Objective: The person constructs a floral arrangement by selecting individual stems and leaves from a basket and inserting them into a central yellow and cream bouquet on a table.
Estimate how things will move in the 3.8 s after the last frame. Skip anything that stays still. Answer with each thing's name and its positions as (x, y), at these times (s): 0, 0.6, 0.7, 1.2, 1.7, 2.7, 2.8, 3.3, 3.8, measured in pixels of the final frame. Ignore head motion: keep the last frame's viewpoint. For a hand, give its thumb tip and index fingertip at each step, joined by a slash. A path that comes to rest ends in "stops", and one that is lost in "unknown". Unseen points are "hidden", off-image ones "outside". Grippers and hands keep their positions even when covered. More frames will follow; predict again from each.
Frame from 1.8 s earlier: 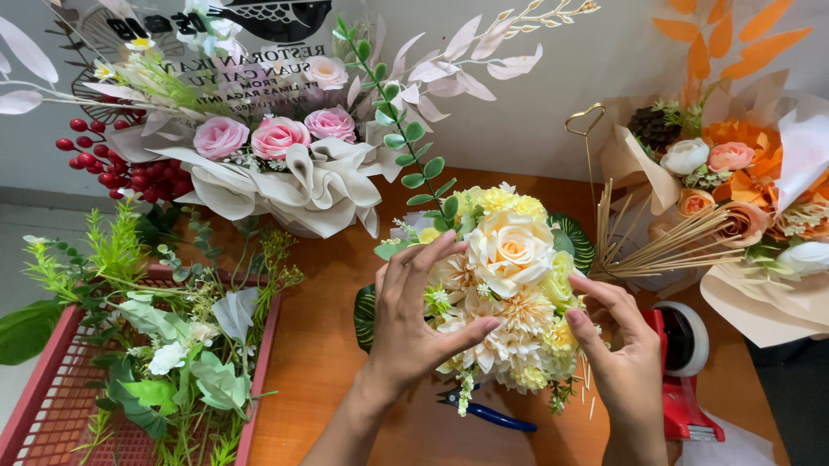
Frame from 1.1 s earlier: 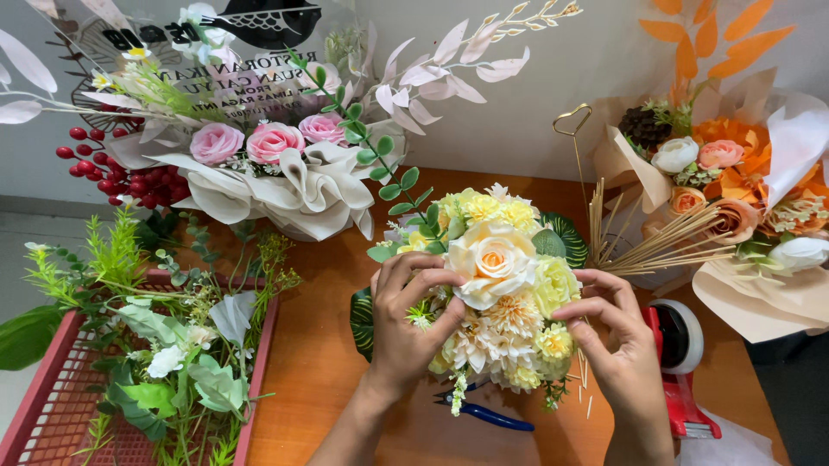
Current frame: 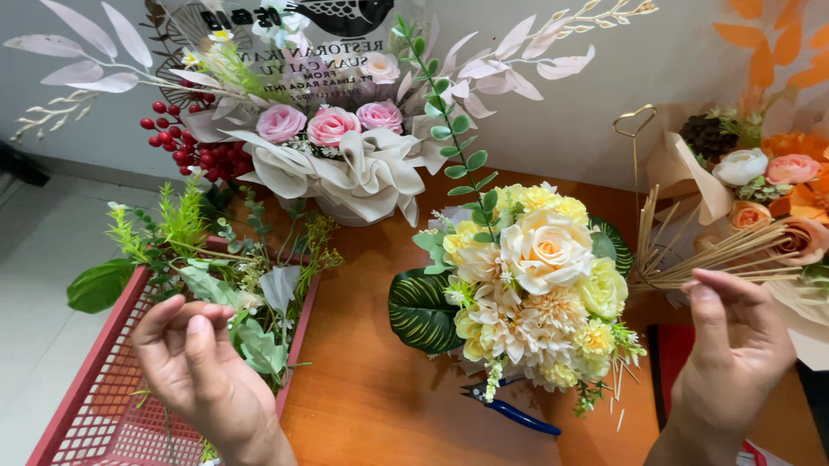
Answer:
white paper fan on a stick: (280, 287) (280, 287) (280, 287) (280, 287) (280, 287) (280, 287) (280, 287) (235, 282) (185, 277)
leafy stem with two white blossoms: (244, 311) (244, 311) (244, 311) (244, 311) (262, 299) (277, 307) (283, 313) (277, 283) (275, 338)
broad dark green leaf on a stem: (184, 360) (184, 360) (184, 360) (184, 360) (184, 360) (185, 392) (189, 427) (143, 455) (155, 398)
left hand: (198, 323)/(176, 306) outside outside outside outside outside outside outside (72, 386)/(87, 369)
right hand: (701, 285)/(704, 274) (344, 408)/(327, 402) (321, 380)/(304, 377) (220, 358)/(203, 341) (245, 367)/(244, 357) (240, 381)/(245, 374) (232, 391)/(239, 381) (232, 335)/(221, 325) (259, 341)/(266, 340)

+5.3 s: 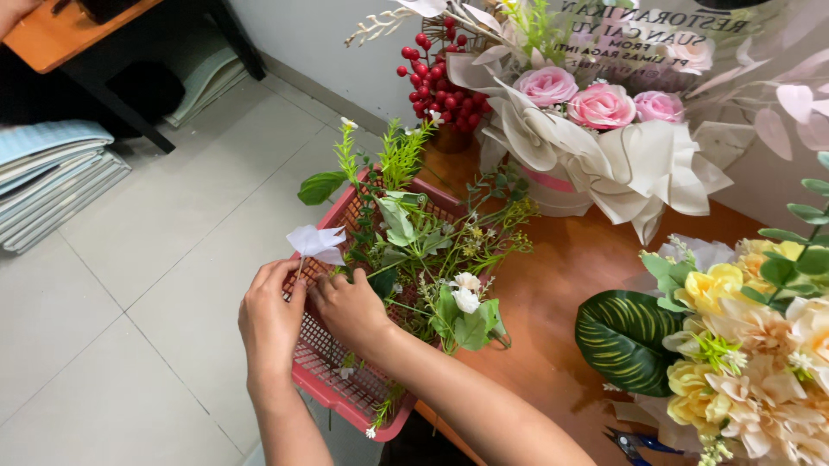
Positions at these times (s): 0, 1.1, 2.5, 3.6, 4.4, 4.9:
spiky green sprig with small white flower: hidden (494, 284) outside (821, 238) outside outside
white paper fan on a stick: (315, 245) (347, 248) stops
left hand: (300, 284)/(300, 268) (321, 276)/(311, 262) (795, 359)/(786, 333) (758, 329)/(748, 299) (828, 360)/(827, 325) outside
right hand: (328, 305)/(318, 290) (548, 281)/(560, 270) outside outside outside outside

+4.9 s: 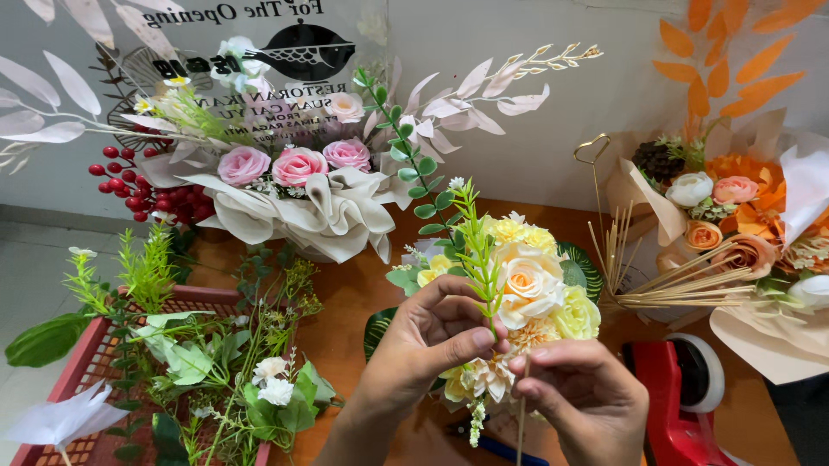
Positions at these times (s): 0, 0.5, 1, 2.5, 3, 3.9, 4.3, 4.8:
spiky green sprig with small white flower: (479, 256) (476, 266) (476, 266) (434, 260) (436, 262) (445, 263) (457, 255) (468, 257)
thin wooden skewer: (522, 412) (517, 413) hidden (519, 356) (496, 357) hidden hidden hidden
left hand: (488, 339)/(483, 304) (495, 347)/(481, 298) (500, 349)/(483, 312) (479, 338)/(484, 321) (466, 332)/(466, 335) (486, 343)/(481, 341) (488, 338)/(478, 344) (483, 339)/(485, 341)
right hand: (525, 388)/(543, 359) (509, 382)/(518, 367) (512, 374)/(519, 366) (522, 375)/(523, 340) (513, 386)/(501, 353) (496, 371)/(505, 350) (498, 371)/(499, 349) (505, 389)/(495, 356)

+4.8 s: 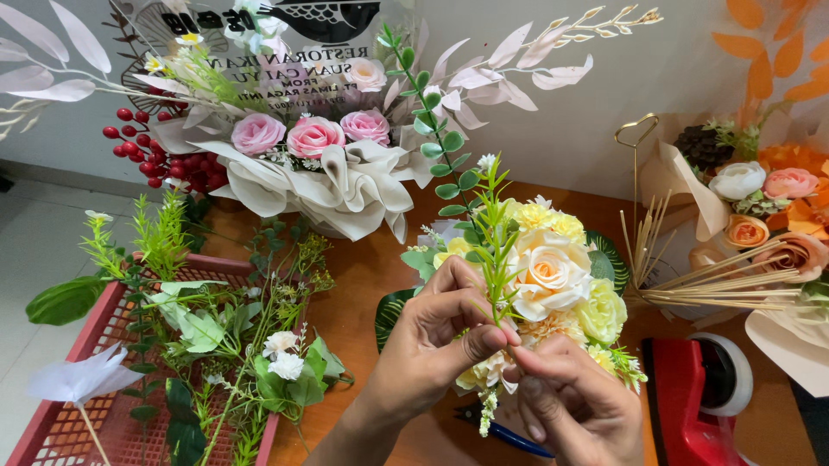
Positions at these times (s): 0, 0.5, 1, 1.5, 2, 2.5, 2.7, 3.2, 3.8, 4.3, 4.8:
spiky green sprig with small white flower: (495, 246) (469, 244) (434, 239) (430, 238) (434, 250) (433, 249) (444, 251) (446, 247) (448, 245) (451, 243) (456, 233)
thin wooden skewer: hidden (513, 366) (655, 330) (789, 297) hidden hidden hidden hidden hidden hidden hidden
thin wooden skewer: hidden hidden hidden hidden hidden hidden (685, 310) (683, 311) (705, 316) (781, 358) (635, 347)
left hand: (507, 336)/(508, 337) (502, 328)/(485, 337) (477, 322)/(480, 326) (482, 318)/(491, 328) (485, 314)/(495, 326) (477, 322)/(489, 334) (484, 325)/(495, 338) (485, 320)/(496, 329) (487, 318)/(498, 327) (491, 319)/(502, 327) (491, 328)/(499, 326)
right hand: (525, 387)/(517, 352) (523, 383)/(507, 343) (570, 396)/(563, 373) (776, 289)/(806, 278) (701, 329)/(694, 315) (690, 306)/(691, 304) (683, 301)/(694, 293) (684, 302)/(704, 289) (717, 319)/(728, 312) outside (752, 349)/(779, 339)

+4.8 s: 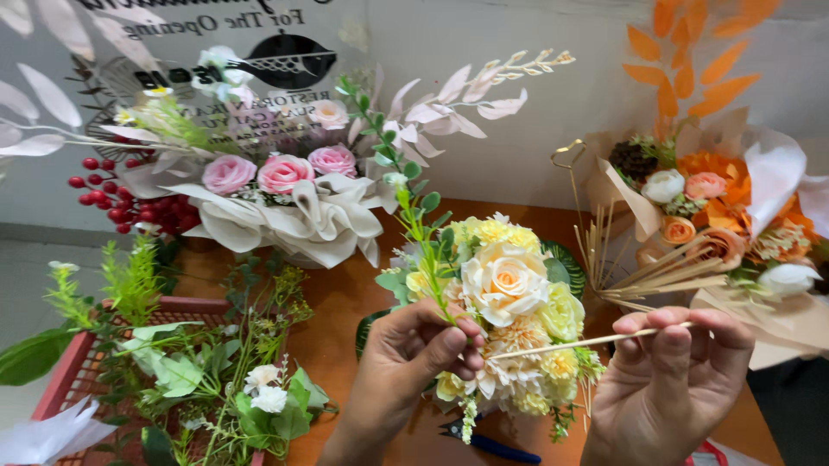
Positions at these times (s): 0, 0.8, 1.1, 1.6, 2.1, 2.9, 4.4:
spiky green sprig with small white flower: (425, 252) (429, 253) (436, 257) (438, 256) (449, 250) (451, 240) (446, 243)
thin wooden skewer: (589, 342) (491, 385) (484, 368) (487, 356) (483, 355) (476, 352) hidden
left hand: (461, 336)/(469, 334) (467, 333)/(469, 325) (469, 335)/(477, 339) (468, 333)/(472, 339) (469, 327)/(477, 324) (461, 321)/(465, 331) (458, 317)/(462, 329)
right hand: (679, 332)/(701, 322) (497, 390)/(514, 357) (482, 384)/(491, 360) (484, 370)/(490, 351) (489, 352)/(486, 339) (481, 362)/(475, 344) (475, 359)/(466, 341)

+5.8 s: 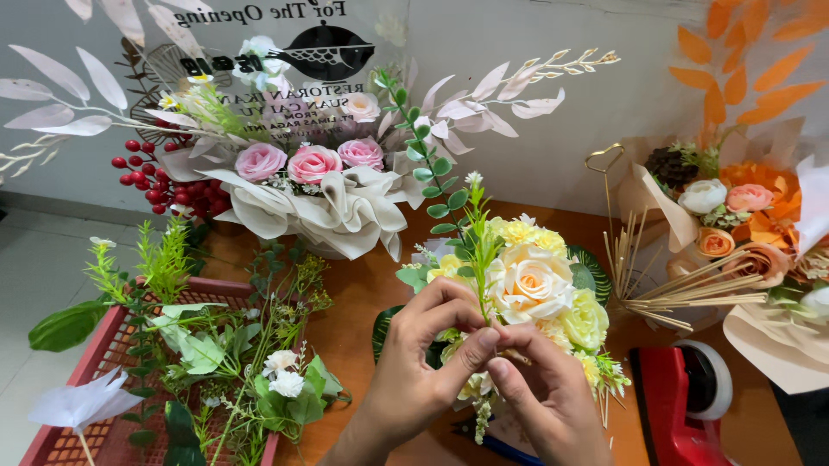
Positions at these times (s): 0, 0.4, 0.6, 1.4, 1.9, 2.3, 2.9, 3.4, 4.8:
spiky green sprig with small white flower: (482, 252) (805, 311) outside (681, 277) (610, 263) (610, 265) (582, 269) (566, 264) (585, 275)
thin wooden skewer: (516, 356) (653, 350) (679, 305) (595, 268) hidden hidden hidden hidden hidden
left hand: (496, 332)/(485, 344) (513, 337)/(530, 313) (540, 341)/(554, 322) (529, 343)/(541, 330) (461, 320)/(483, 305) (415, 284)/(430, 264) (422, 307)/(425, 297) (429, 313)/(429, 299) (413, 276)/(416, 265)
right hand: (497, 366)/(485, 356) (683, 344)/(713, 333) (741, 311)/(764, 312) (603, 266)/(601, 256) (571, 283)/(568, 278) (562, 294)/(567, 277) (558, 289)/(564, 284) (535, 288)/(529, 272) (552, 253)/(547, 238)

